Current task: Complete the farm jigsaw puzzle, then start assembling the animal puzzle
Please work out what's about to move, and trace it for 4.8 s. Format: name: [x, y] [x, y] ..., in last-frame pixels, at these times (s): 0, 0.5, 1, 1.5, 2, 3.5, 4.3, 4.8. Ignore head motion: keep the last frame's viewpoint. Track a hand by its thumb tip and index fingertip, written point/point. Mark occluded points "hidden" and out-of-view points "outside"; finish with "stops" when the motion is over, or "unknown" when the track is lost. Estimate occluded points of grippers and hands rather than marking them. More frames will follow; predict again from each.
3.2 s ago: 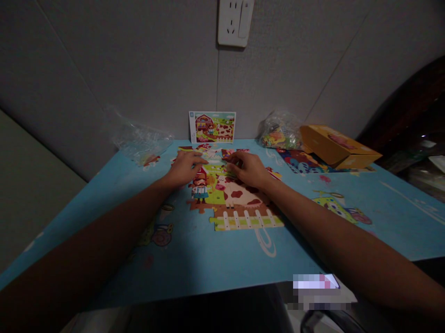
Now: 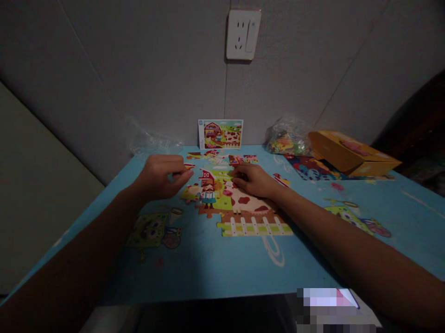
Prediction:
yellow-green puzzle piece: [191, 192] [191, 192] [191, 192] [192, 193] [193, 187] [210, 180] [204, 174] [204, 176]
right hand: [235, 180]/[232, 179] [234, 180]/[232, 180] [235, 180]/[232, 179] [235, 180]/[232, 179] [235, 181]/[232, 180] [265, 186]/[280, 183] [236, 176]/[240, 173] [242, 170]/[246, 165]

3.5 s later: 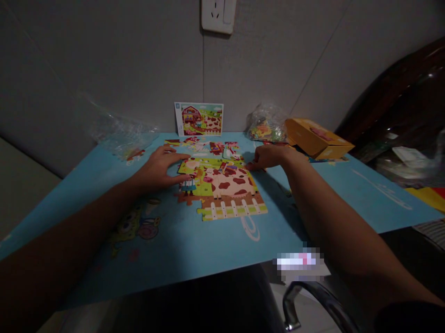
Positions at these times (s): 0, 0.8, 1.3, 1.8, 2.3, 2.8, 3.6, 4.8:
yellow-green puzzle piece: [190, 166] [183, 161] [184, 163] [186, 165] [186, 165] [176, 161] [169, 181] [169, 181]
green and pale blue puzzle piece: hidden [221, 159] [227, 155] [224, 155] [217, 159] [214, 157] [207, 164] hidden
left hand: [190, 177]/[189, 158] [187, 171]/[184, 153] [186, 172]/[182, 153] [188, 176]/[186, 154] [188, 176]/[186, 155] [181, 169]/[177, 149] [178, 161]/[180, 149] [179, 164]/[182, 155]
right hand: [246, 171]/[259, 168] [217, 162]/[222, 159] [224, 156]/[227, 151] [216, 166]/[219, 146] [217, 168]/[214, 144] [221, 152]/[220, 152] [207, 162]/[207, 163] [252, 148]/[249, 142]

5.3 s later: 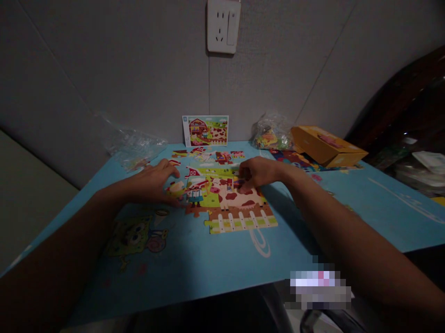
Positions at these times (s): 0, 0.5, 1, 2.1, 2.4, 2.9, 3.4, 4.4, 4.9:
yellow-green puzzle piece: [177, 189] [186, 178] [209, 182] hidden hidden hidden hidden hidden hidden
red and purple puzzle piece: [234, 183] [229, 183] [231, 182] [195, 170] [199, 185] [199, 182] hidden hidden hidden
red puzzle piece with white stripe: hidden hidden hidden hidden hidden [254, 160] [209, 175] [199, 184] [201, 194]
left hand: [178, 203]/[179, 178] [184, 184]/[182, 174] [201, 192]/[201, 177] [198, 174]/[194, 164] [201, 192]/[202, 172] [200, 192]/[203, 184] [204, 187]/[205, 177] [204, 193]/[204, 179] [199, 191]/[196, 178]
right hand: [242, 188]/[243, 179] [239, 190]/[237, 177] [235, 191]/[235, 176] [236, 160]/[235, 157] [259, 175]/[272, 170] [251, 163]/[254, 161] [204, 181]/[208, 175] [203, 190]/[214, 197] [203, 189]/[207, 193]

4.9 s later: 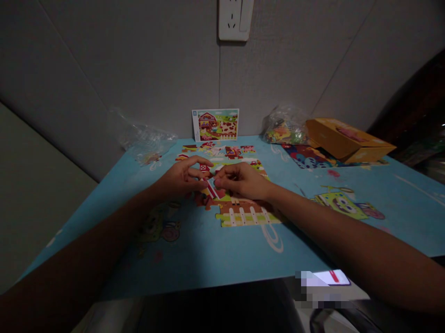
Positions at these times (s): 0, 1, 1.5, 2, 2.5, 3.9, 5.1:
red puzzle piece with white stripe: [212, 188] [188, 169] [187, 165] [188, 168] [188, 168] [193, 169] [187, 172]
left hand: [211, 184]/[207, 172] [186, 167]/[188, 164] [186, 171]/[187, 158] [192, 176]/[191, 164] [193, 174]/[194, 168] [194, 175]/[195, 174] [195, 180]/[198, 162]
right hand: [214, 183]/[218, 187] [228, 176]/[223, 169] stops

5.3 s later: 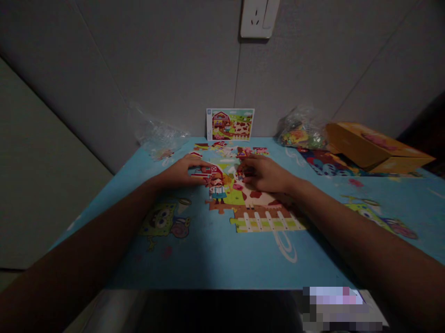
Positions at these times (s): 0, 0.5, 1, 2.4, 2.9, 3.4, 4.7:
red puzzle piece with white stripe: [200, 171] [200, 169] [205, 163] [217, 169] hidden hidden hidden
brown and green edge puzzle piece: [202, 146] [202, 146] [202, 146] [202, 146] [202, 146] [204, 148] [225, 190]
red and pink patterned puzzle piece: [260, 151] hidden hidden [267, 151] [273, 146] [242, 162] hidden
left hand: [207, 183]/[211, 168] [206, 179]/[206, 169] [213, 168]/[210, 158] [217, 188]/[225, 175] [200, 159]/[196, 150] [210, 149]/[205, 147] [223, 189]/[227, 167]
right hand: [246, 180]/[239, 171] [244, 172]/[244, 156] [245, 157]/[250, 162] [265, 154]/[264, 151] [270, 148]/[270, 142] [245, 169]/[239, 169] [225, 175]/[233, 186]

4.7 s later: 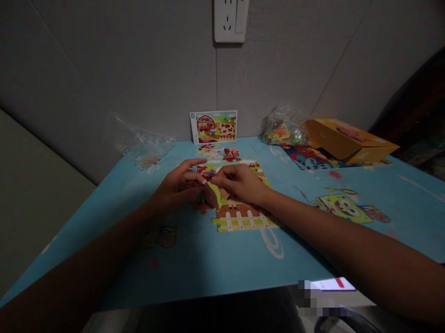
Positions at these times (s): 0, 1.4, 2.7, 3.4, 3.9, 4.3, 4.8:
red and purple puzzle piece: hidden hidden [207, 173] [199, 161] [185, 174] stops
brown and green edge puzzle piece: [211, 194] [203, 223] [205, 225] [209, 225] stops
red and yellow puzzle piece: hidden [182, 170] [195, 171] [186, 157] hidden hidden hidden
left hand: [207, 193]/[212, 171] [196, 222]/[198, 221] [202, 179]/[195, 175] [191, 164]/[188, 170] [183, 178]/[176, 176] [186, 178]/[186, 170] [188, 180]/[187, 168]
right hand: [210, 179]/[219, 190] [217, 216]/[223, 219] [222, 231]/[231, 227] [219, 171]/[217, 169] [228, 165]/[233, 173] stops

